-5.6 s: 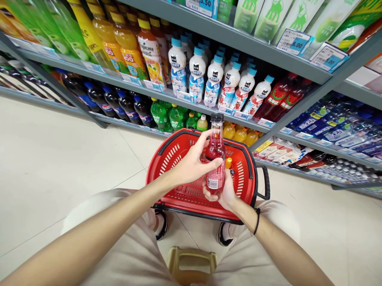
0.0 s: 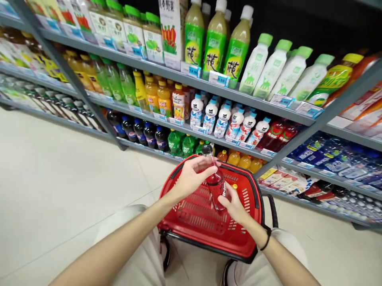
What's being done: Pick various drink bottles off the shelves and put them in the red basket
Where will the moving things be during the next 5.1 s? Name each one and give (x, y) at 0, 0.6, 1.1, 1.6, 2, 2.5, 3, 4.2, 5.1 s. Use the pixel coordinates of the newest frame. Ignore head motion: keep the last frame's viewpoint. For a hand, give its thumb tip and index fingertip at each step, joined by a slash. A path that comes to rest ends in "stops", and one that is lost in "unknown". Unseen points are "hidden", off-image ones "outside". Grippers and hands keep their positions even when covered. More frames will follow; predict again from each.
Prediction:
red drink bottle with black cap: (215, 183) (211, 179) (211, 181) (209, 184) (209, 186) stops
left hand: (218, 166)/(216, 161) (202, 160)/(206, 158) (205, 159)/(207, 155) (204, 161)/(203, 161) (206, 162)/(205, 163) (208, 164)/(205, 161) (208, 164)/(205, 162) (207, 164)/(205, 162) (210, 166)/(203, 164)
right hand: (217, 196)/(214, 184) (223, 187)/(209, 210) (224, 187)/(209, 203) (220, 188)/(206, 209) (219, 192)/(207, 221) (219, 192)/(208, 222) (219, 192)/(207, 223) (218, 192)/(202, 217) (219, 193)/(209, 223)

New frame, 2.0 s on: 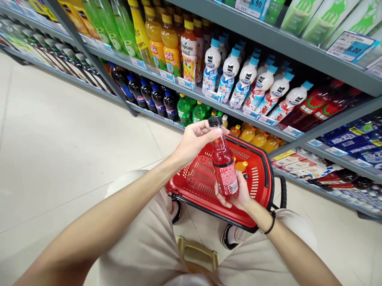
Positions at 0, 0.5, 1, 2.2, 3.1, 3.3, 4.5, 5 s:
red drink bottle with black cap: (223, 160) (224, 162) (224, 163) (223, 161) (224, 162) (224, 162) (222, 160) (217, 154)
left hand: (225, 131)/(220, 133) (226, 132)/(222, 130) (226, 133)/(221, 131) (225, 133)/(221, 132) (228, 136)/(218, 134) (228, 136)/(219, 133) (227, 133)/(221, 134) (220, 124)/(211, 130)
right hand: (232, 168)/(216, 195) (232, 168)/(217, 196) (232, 168)/(216, 196) (230, 168)/(212, 189) (232, 169)/(218, 197) (232, 169)/(218, 198) (231, 168)/(216, 185) (229, 168)/(216, 177)

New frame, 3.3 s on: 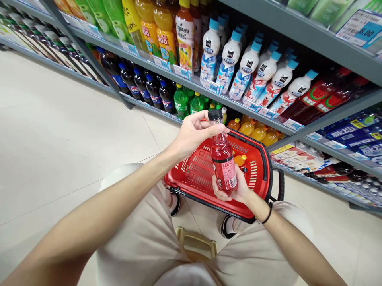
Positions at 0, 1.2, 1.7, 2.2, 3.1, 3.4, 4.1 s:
red drink bottle with black cap: (223, 155) (221, 152) (216, 147) (226, 156) (214, 162) stops
left hand: (228, 126)/(218, 124) (227, 123)/(220, 125) (219, 114)/(210, 121) (228, 138)/(222, 135) (220, 164)/(217, 160) (219, 162)/(216, 159) (205, 131)/(203, 135)
right hand: (231, 162)/(217, 190) (230, 160)/(214, 178) (228, 161)/(215, 169) (239, 152)/(233, 161) (250, 166)/(250, 167) (246, 168)/(248, 169) (237, 176)/(241, 176)

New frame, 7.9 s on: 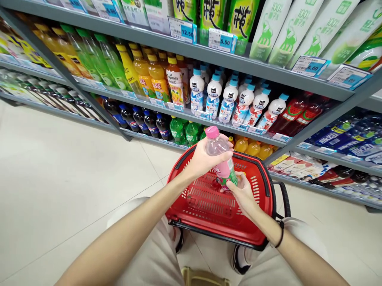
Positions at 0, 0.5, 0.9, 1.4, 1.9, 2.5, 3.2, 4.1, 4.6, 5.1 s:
pink and green drink bottle with pink cap: (221, 156) (222, 159) (222, 162) (220, 160) (221, 163) (226, 162) (218, 152) (215, 153) (216, 162) (209, 168)
left hand: (235, 156)/(227, 141) (236, 166)/(229, 147) (238, 165)/(229, 148) (234, 161)/(227, 143) (232, 153)/(227, 139) (227, 145)/(222, 140) (209, 127)/(213, 133) (195, 121)/(208, 125) (218, 143)/(214, 150) (212, 162)/(206, 163)
right hand: (227, 181)/(232, 176) (225, 182)/(238, 173) (224, 184)/(235, 177) (226, 182)/(229, 177) (230, 180)/(223, 180) (240, 173)/(223, 195) (238, 176)/(226, 181) (231, 184)/(244, 166) (227, 186)/(231, 166) (240, 192)/(243, 190)

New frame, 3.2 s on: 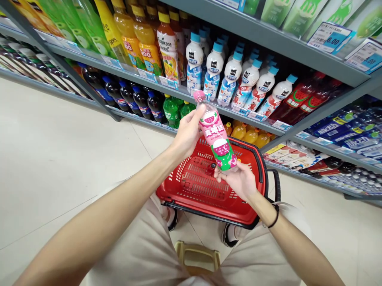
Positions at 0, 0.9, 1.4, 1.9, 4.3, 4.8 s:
pink and green drink bottle with pink cap: (215, 133) (212, 135) (212, 145) (204, 153) (206, 159) (206, 159)
left hand: (207, 104)/(211, 113) (190, 95)/(206, 104) (215, 124)/(211, 133) (208, 147)/(201, 148) (187, 155)/(193, 150) (198, 158)/(195, 155)
right hand: (235, 160)/(222, 165) (226, 169)/(242, 151) (221, 171)/(227, 151) (234, 178)/(237, 176) unknown

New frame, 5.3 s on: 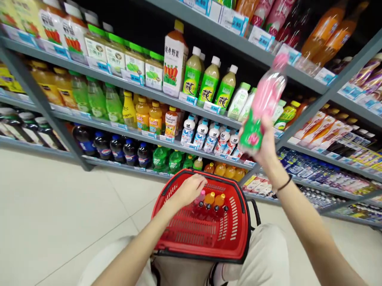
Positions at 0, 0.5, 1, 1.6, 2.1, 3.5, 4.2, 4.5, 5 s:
pink and green drink bottle with pink cap: (263, 105) (222, 185) (217, 189) (217, 192) stops
left hand: (204, 181)/(206, 187) (227, 181)/(220, 171) (227, 186)/(221, 173) (226, 193)/(220, 179) (226, 193)/(219, 180) (226, 193)/(219, 181) stops
right hand: (265, 114)/(253, 119) (221, 193)/(219, 185) (221, 196)/(212, 212) (217, 197)/(209, 210) (215, 198)/(211, 215) stops

